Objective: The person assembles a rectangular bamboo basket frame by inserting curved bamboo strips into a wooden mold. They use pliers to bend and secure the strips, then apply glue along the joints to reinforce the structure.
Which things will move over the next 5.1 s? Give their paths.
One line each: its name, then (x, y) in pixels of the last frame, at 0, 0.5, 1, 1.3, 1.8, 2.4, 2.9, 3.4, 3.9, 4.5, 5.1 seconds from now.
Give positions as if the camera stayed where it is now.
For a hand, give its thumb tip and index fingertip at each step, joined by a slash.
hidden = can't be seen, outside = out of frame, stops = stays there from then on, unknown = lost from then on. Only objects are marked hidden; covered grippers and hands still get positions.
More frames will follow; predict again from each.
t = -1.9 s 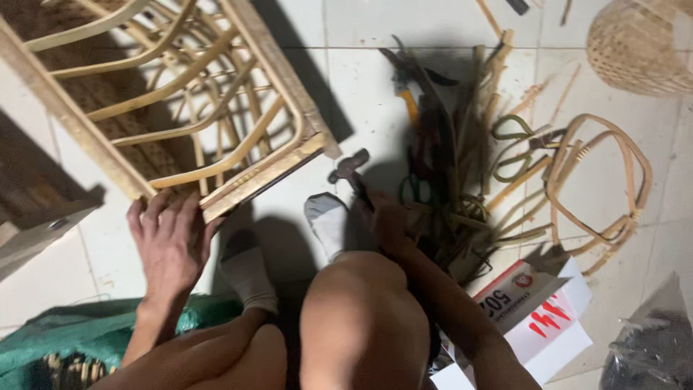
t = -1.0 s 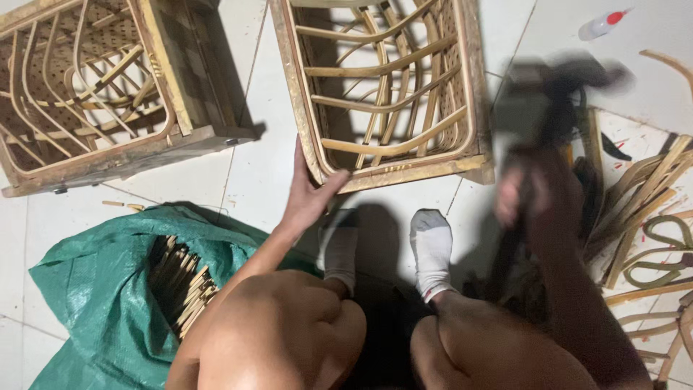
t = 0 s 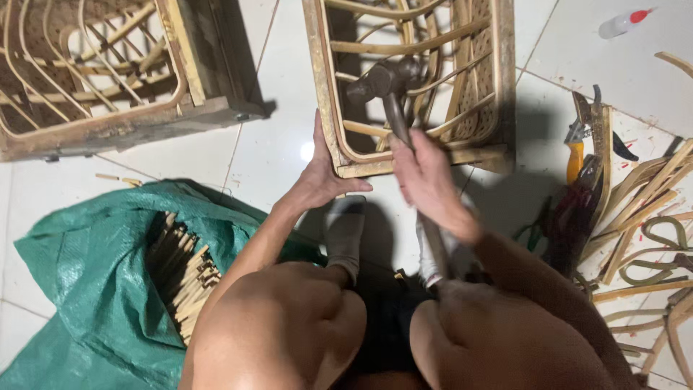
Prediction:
hammer: (398, 125) (422, 145) (510, 237) (515, 210) (494, 218) stops
red-handled pliers: (574, 206) (574, 206) (574, 206) (574, 206) (607, 204) (404, 113) (393, 117) (382, 114) (565, 123) (571, 200) (579, 199)
left hand: (368, 188)/(317, 111) (360, 170)/(329, 119) (345, 125)/(332, 108) (348, 122)/(336, 104) (349, 142)/(335, 118) (345, 140)/(330, 119) (349, 139)/(332, 120) (345, 137)/(329, 118) (307, 111)/(307, 103) (340, 48)/(324, 26) (338, 8)/outside
right hand: (392, 147)/(386, 151) (438, 178)/(443, 158) (491, 255)/(505, 244) (523, 230)/(553, 223) (594, 222)/(604, 221) (425, 133)/(430, 122) (417, 133)/(417, 122) (412, 129)/(424, 123) (553, 166)/(555, 156) (568, 259)/(552, 229) (566, 237)/(565, 202)

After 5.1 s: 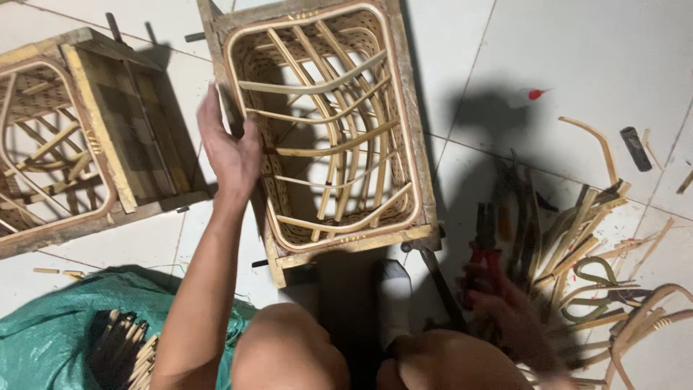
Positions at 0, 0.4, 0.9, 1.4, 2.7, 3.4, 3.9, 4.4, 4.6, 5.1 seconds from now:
hammer: (435, 273) (435, 273) (435, 273) (435, 273) (435, 273) (431, 284) (421, 240) (446, 205) (448, 201) (460, 183)
red-handled pliers: (484, 258) (360, 99) (339, 62) (345, 51) (462, 216) (457, 221) stops
left hand: (250, 108)/(214, 77) (273, 7)/(270, 6) (293, 29)/(286, 21) (294, 18)/(285, 22) (300, 242)/(295, 220) (294, 265)/(321, 244) (296, 257)/(322, 237) (306, 257)/(311, 230) (294, 248)/(306, 227) (247, 228)/(234, 206)
right hand: (480, 291)/(480, 254) (368, 123)/(362, 129) (326, 75)/(339, 92) (334, 64)/(344, 84) (440, 258)/(449, 247) (429, 293)/(429, 283) (422, 260)/(425, 237) (448, 219)/(453, 195) (449, 219)/(444, 200) (461, 199)/(453, 214)

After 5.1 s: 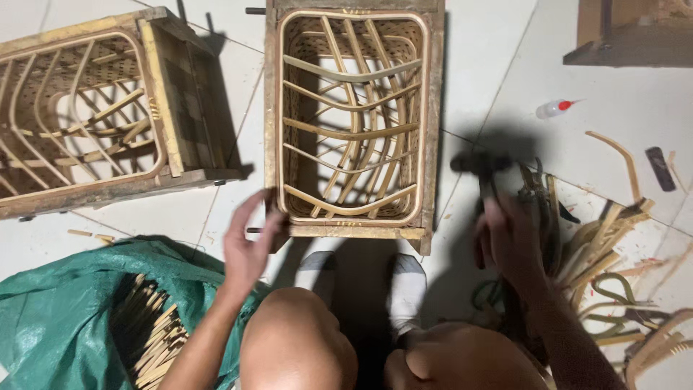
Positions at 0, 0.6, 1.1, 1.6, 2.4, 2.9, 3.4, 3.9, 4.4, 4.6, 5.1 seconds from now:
hammer: (488, 190) (426, 50) (253, 5) (235, 39) (478, 192) (443, 272) stops
glue bottle with red cap: (553, 108) (553, 108) (553, 108) (553, 108) (553, 108) (553, 108) (553, 108) (514, 100) (337, 69) (319, 59) (309, 57)
left hand: (277, 220)/(265, 197) (262, 207)/(255, 191) (256, 202)/(252, 187) (254, 205)/(251, 189) (282, 247)/(265, 221) (311, 252)/(299, 228) (308, 260)/(296, 235) (303, 257)/(297, 238) (270, 261)/(260, 238) (245, 148)/(217, 125) (254, 92)/(238, 84)
right hand: (490, 205)/(480, 220) (429, 61)/(421, 54) (268, 22)/(266, 8) (243, 47)/(244, 43) (462, 214)/(463, 211) (449, 275)/(455, 268) (518, 147)/(544, 143) (494, 111)/(510, 102) (341, 79)/(344, 50) (330, 74)/(331, 50) (325, 67)/(323, 40)

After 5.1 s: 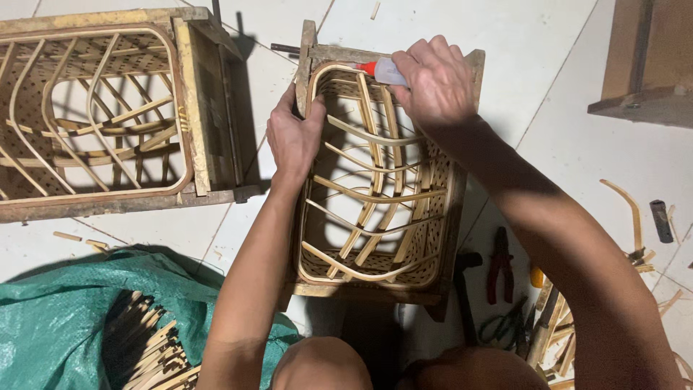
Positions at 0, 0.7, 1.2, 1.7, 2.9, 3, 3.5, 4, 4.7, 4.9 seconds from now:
glue bottle with red cap: (384, 71) (383, 67) (417, 79) (438, 83) (467, 86) (475, 88) (488, 157) (472, 158) (468, 195) (469, 208)
left hand: (318, 99)/(296, 83) (316, 100)/(298, 85) (318, 103)/(294, 84) (315, 104)/(291, 85) (319, 105)/(291, 85) (319, 106)/(292, 86) (320, 112)/(292, 94) (333, 306)/(320, 265) (335, 299)/(325, 265) (336, 296)/(326, 264)
right hand: (395, 83)/(401, 56) (401, 77)/(402, 56) (428, 88)/(431, 68) (448, 91)/(448, 72) (477, 98)/(483, 75) (483, 100)/(488, 78) (491, 167)/(477, 162) (474, 157)/(462, 169) (467, 193)/(458, 205) (470, 213)/(459, 220)

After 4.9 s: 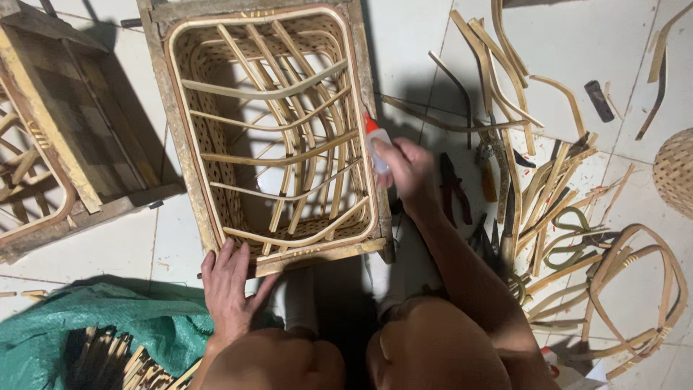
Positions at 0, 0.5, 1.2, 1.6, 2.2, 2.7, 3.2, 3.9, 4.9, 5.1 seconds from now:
glue bottle with red cap: (378, 145) (383, 174) (392, 200) (397, 224) (421, 252) (407, 237) (412, 233) (392, 241) (338, 258) (331, 259)
left hand: (274, 272)/(243, 246) (274, 269)/(243, 246) (289, 263)/(250, 239) (290, 262)/(249, 240) (272, 266)/(219, 241) (263, 263)/(219, 233) (264, 263)/(220, 233) (264, 264)/(220, 234) (261, 266)/(214, 233) (260, 267)/(212, 234)
right hand: (382, 150)/(378, 161) (386, 174)/(383, 184) (393, 202)/(391, 210) (398, 222)/(395, 229) (419, 265)/(426, 238) (414, 250)/(412, 228) (426, 249)/(418, 225) (402, 257)/(397, 231) (350, 271)/(342, 250) (343, 270)/(333, 252)

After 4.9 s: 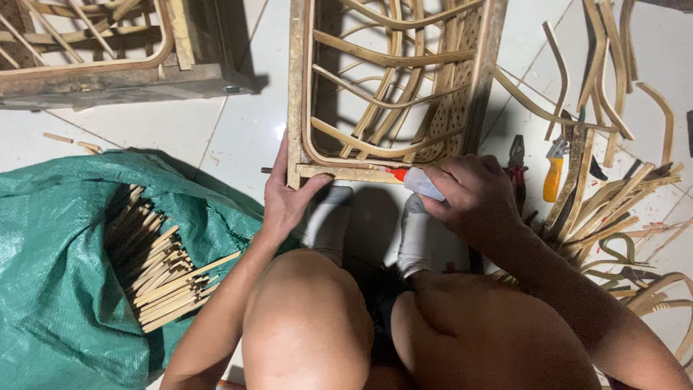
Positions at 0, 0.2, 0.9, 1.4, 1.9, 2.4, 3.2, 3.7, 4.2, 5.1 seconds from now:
glue bottle with red cap: (420, 182) (414, 180) (392, 176) (377, 173) (321, 96) (305, 107) (315, 62) outside outside outside
right hand: (427, 199)/(430, 173) (420, 196)/(422, 172) (401, 193)/(400, 164) (384, 185)/(381, 157) (335, 79)/(316, 77) (311, 97)/(294, 80) (329, 36)/(307, 29) outside outside outside

